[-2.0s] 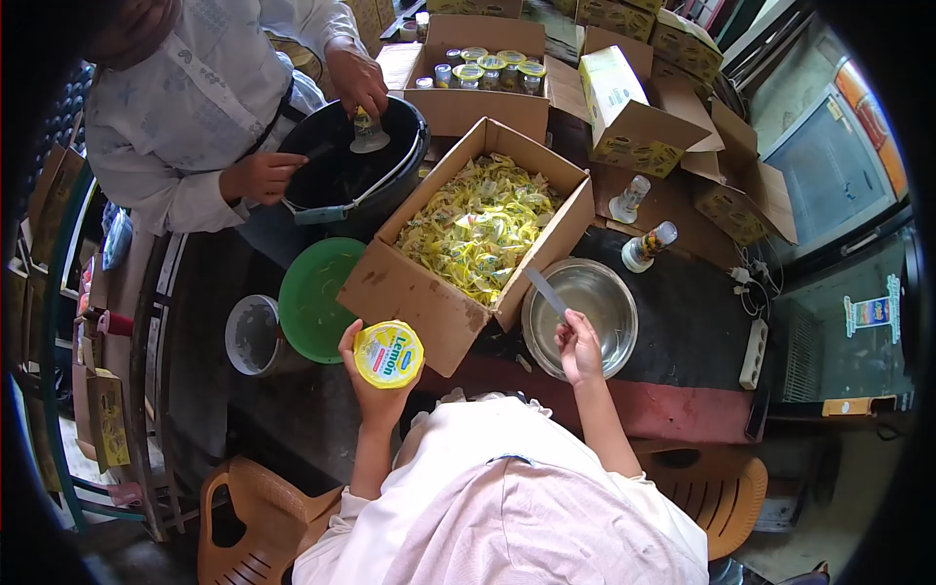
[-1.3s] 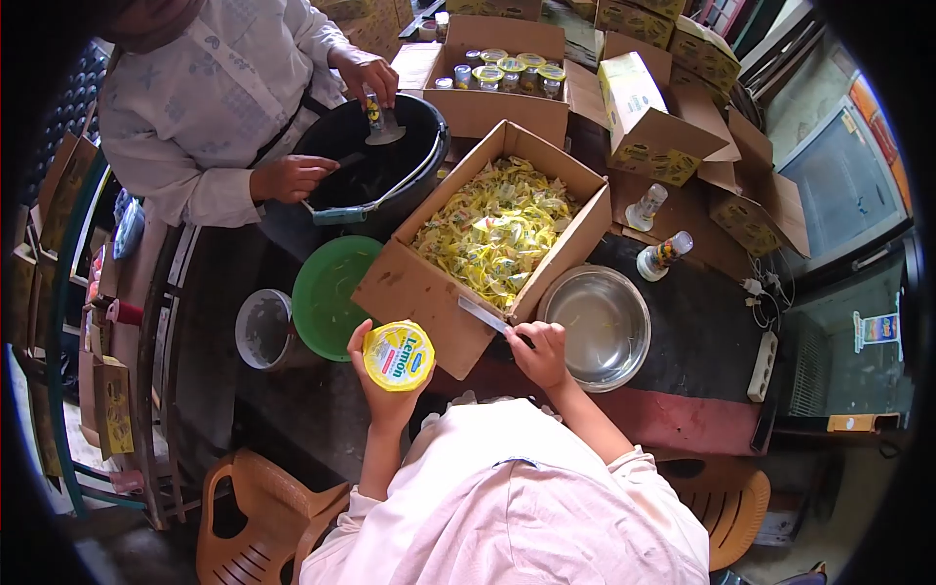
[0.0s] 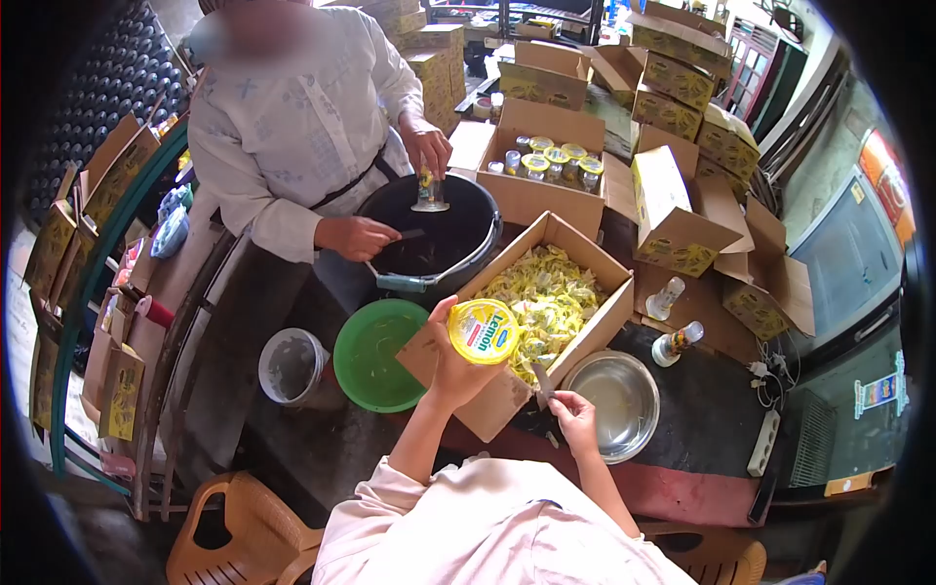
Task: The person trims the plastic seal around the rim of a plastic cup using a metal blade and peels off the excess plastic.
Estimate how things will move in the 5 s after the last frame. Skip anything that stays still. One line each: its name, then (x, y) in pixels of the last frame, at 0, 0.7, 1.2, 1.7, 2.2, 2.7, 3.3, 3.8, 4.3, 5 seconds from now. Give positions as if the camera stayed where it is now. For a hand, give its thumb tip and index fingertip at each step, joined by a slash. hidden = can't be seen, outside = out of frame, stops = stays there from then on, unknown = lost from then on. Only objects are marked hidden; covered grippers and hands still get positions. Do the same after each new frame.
clear plastic cup with yellow lemon seal: (483, 332) (434, 232) (432, 239) (434, 241) (437, 241) (437, 241) (439, 243) (439, 240) (441, 237) (439, 225)
flat metal blade: (544, 382) (538, 299) (431, 227) (430, 229) (434, 232) (434, 230) (440, 232) (444, 238) (468, 213) (449, 210)
left hand: (508, 355)/(457, 299) (451, 254)/(421, 211) (447, 256)/(425, 221) (448, 261)/(426, 220) (452, 262)/(431, 221) (451, 260)/(431, 221) (454, 264)/(434, 223) (454, 257)/(432, 220) (453, 258)/(436, 217) (449, 246)/(427, 209)
right hand: (549, 401)/(550, 398) (536, 322)/(543, 318) (445, 245)/(436, 227) (447, 248)/(434, 229) (451, 250)/(437, 231) (451, 248)/(437, 230) (451, 246)/(438, 232) (463, 251)/(450, 244) (486, 227)/(481, 210) (460, 222)/(459, 216)

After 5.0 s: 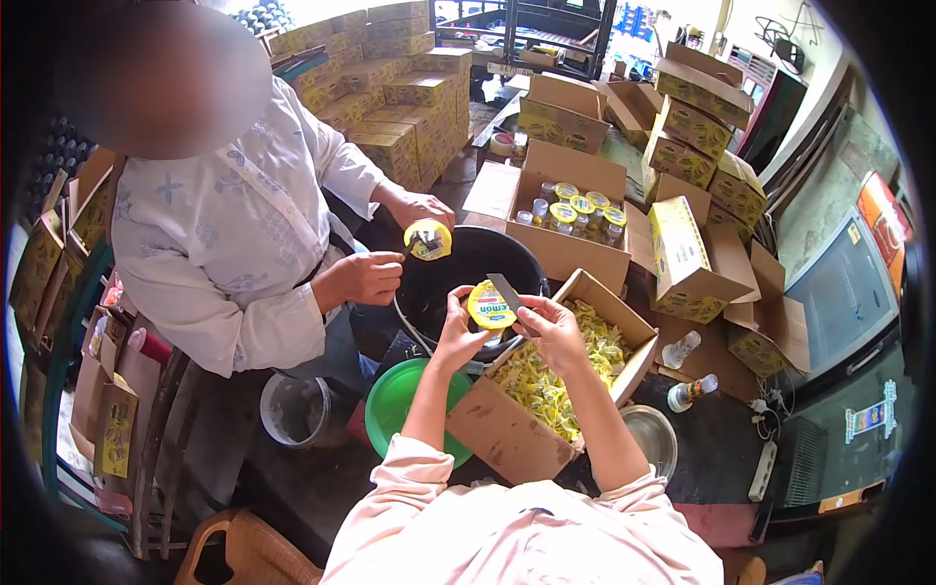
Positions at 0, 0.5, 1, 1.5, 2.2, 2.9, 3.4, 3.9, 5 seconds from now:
clear plastic cup with yellow lemon seal: (491, 306) (481, 318) (489, 322) (489, 325) (493, 322) (492, 325) (492, 323) (488, 319) (447, 258)
flat metal blade: (506, 294) (499, 311) (503, 319) (493, 320) (497, 319) (496, 322) (499, 328) (540, 335) (595, 424)
left hand: (503, 330)/(476, 285) (500, 343)/(481, 296) (504, 346)/(490, 298) (503, 350)/(490, 300) (506, 348)/(493, 299) (507, 349)/(494, 302) (506, 345)/(491, 299) (503, 343)/(485, 297) (479, 285)/(476, 274)
right hand: (520, 310)/(515, 299) (510, 331)/(508, 317) (521, 338)/(514, 321) (511, 338)/(500, 327) (515, 338)/(505, 327) (521, 341)/(507, 331) (530, 342)/(512, 334) (561, 352)/(550, 339) (598, 442)/(603, 432)

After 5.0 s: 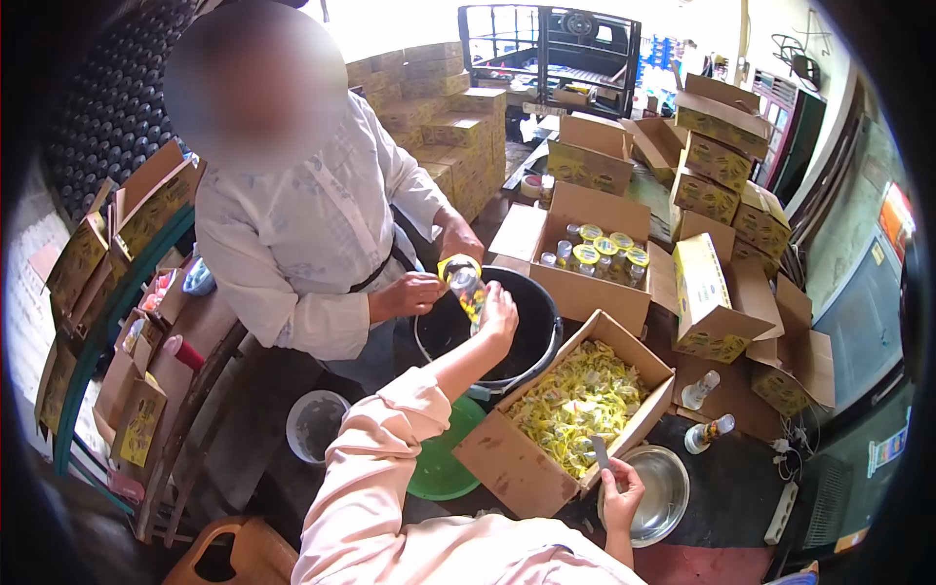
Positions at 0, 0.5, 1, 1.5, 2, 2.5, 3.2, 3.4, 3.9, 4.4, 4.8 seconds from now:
clear plastic cup with yellow lemon seal: (469, 291) (472, 306) (475, 345) (474, 360) (489, 347) (484, 356) (491, 350) (499, 344) (483, 354) (488, 330) (473, 351)
flat metal blade: (601, 453) (607, 453) (615, 449) (621, 450) (623, 448) (598, 464) (555, 481) (556, 481) (558, 488) stops
left hand: (499, 317)/(496, 307) (482, 319)/(495, 290) (478, 355)/(486, 334) (456, 376)/(458, 359) (470, 362)/(477, 339) (462, 375)/(458, 355) (470, 368)/(479, 338) (476, 359)/(489, 329) (471, 361)/(470, 332) (481, 344)/(477, 307) (472, 368)/(454, 352)
right hand: (603, 470)/(609, 462) (610, 470)/(616, 462) (615, 468)/(622, 460) (620, 468)/(628, 459) (622, 465)/(630, 456) (601, 479)/(608, 478) (559, 500)/(571, 502) (561, 493)/(585, 495) (597, 491)/(614, 491) (646, 468)/(657, 464) (620, 436)/(629, 432)

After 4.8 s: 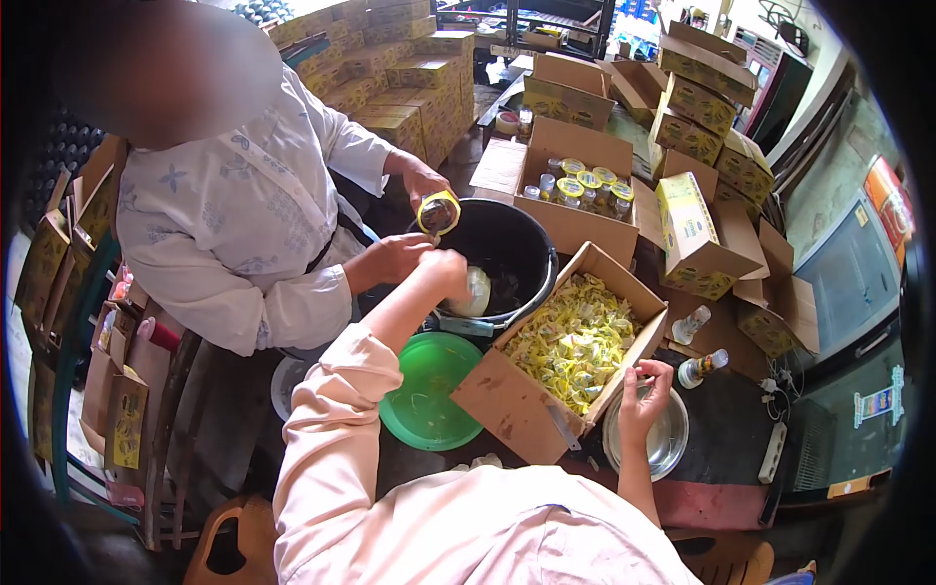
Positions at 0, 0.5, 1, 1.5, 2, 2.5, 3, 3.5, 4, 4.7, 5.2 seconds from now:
clear plastic cup with yellow lemon seal: (465, 290) (501, 243) (508, 255) (569, 357) (589, 400) (604, 385) (606, 373) (603, 373) (595, 363) (584, 373) (588, 419)
left hand: (467, 308)/(444, 292) (509, 270)/(489, 235) (507, 282)/(498, 243) (564, 382)/(566, 330) (607, 419)/(600, 385) (614, 404)/(611, 381) (617, 391)/(613, 367) (612, 392)/(603, 348) (601, 375)/(586, 333) (590, 405)/(602, 360) (568, 449)/(598, 420)
right hand: (630, 372)/(639, 368) (598, 344)/(611, 328) (541, 254)/(549, 236) (576, 346)/(578, 331) (592, 384)/(596, 381) (606, 376)/(615, 365) (612, 352)/(617, 353) (607, 359)/(616, 356) (607, 352)/(610, 357) (606, 398)/(611, 402) (622, 457)/(630, 454)

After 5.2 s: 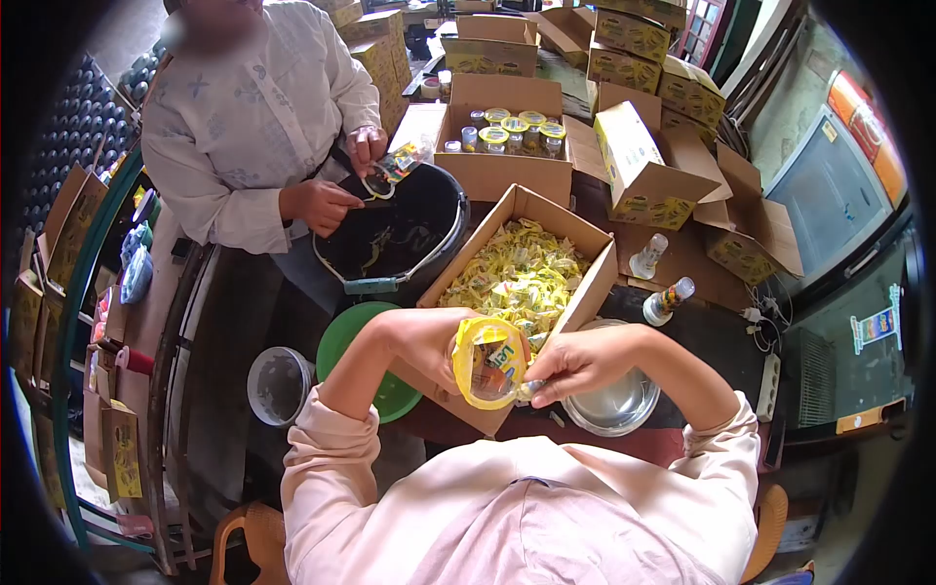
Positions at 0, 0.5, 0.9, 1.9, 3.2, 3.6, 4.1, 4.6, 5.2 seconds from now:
clear plastic cup with yellow lemon seal: (488, 361) (488, 356) (431, 348) (483, 316) (484, 300) (484, 305) (495, 311) (495, 315) (510, 299)
left hand: (471, 399)/(507, 362) (472, 389)/(501, 358) (430, 388)/(461, 342) (480, 350)/(488, 292) (518, 315)/(480, 280) (504, 331)/(486, 286) (499, 345)/(505, 300) (508, 342)/(510, 309) (520, 331)/(517, 297)
right hand: (532, 404)/(553, 400) (536, 377)/(551, 380) (574, 304)/(574, 309) (486, 306)/(506, 300) (580, 219)/(572, 235) (537, 264)/(531, 253) (510, 278)/(509, 251) (504, 289)/(499, 278) (514, 257)/(515, 254)

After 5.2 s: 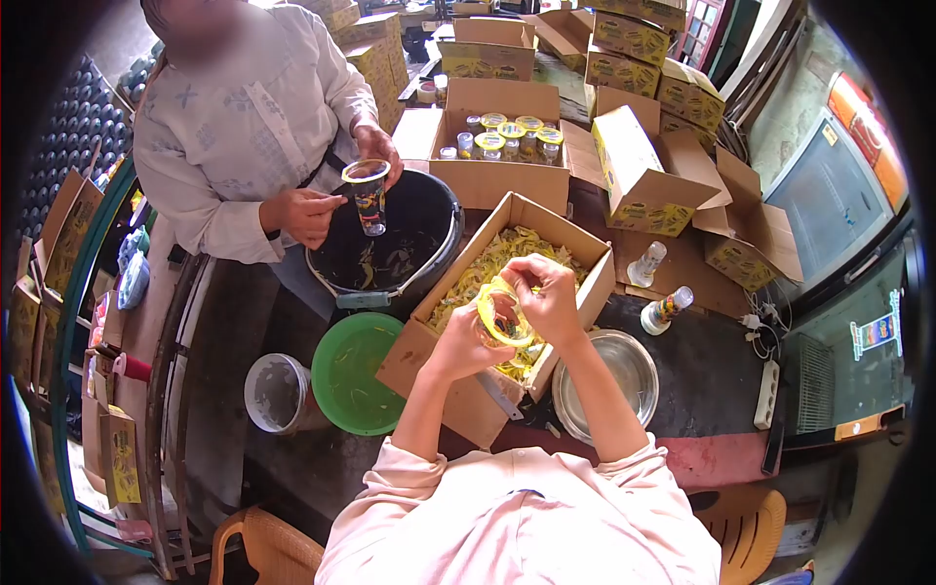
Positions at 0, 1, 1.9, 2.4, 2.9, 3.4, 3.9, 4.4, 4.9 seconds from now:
clear plastic cup with yellow lemon seal: (503, 316) (492, 320) (475, 313) (473, 307) (487, 322) (490, 334) (493, 321) (444, 319) (433, 335)
left hand: (514, 347)/(510, 313) (499, 349)/(482, 296) (491, 335)/(482, 298) (493, 335)/(483, 291) (495, 341)/(492, 313) (496, 353)/(490, 323) (507, 342)/(498, 303) (466, 324)/(446, 295) (462, 344)/(439, 313)
right hand: (508, 273)/(509, 270) (490, 304)/(507, 296) (499, 331)/(507, 333) (502, 326)/(508, 325) (501, 307)/(507, 292) (491, 312)/(503, 307) (530, 279)/(537, 285) (568, 254)/(565, 258) (534, 316)/(535, 287)

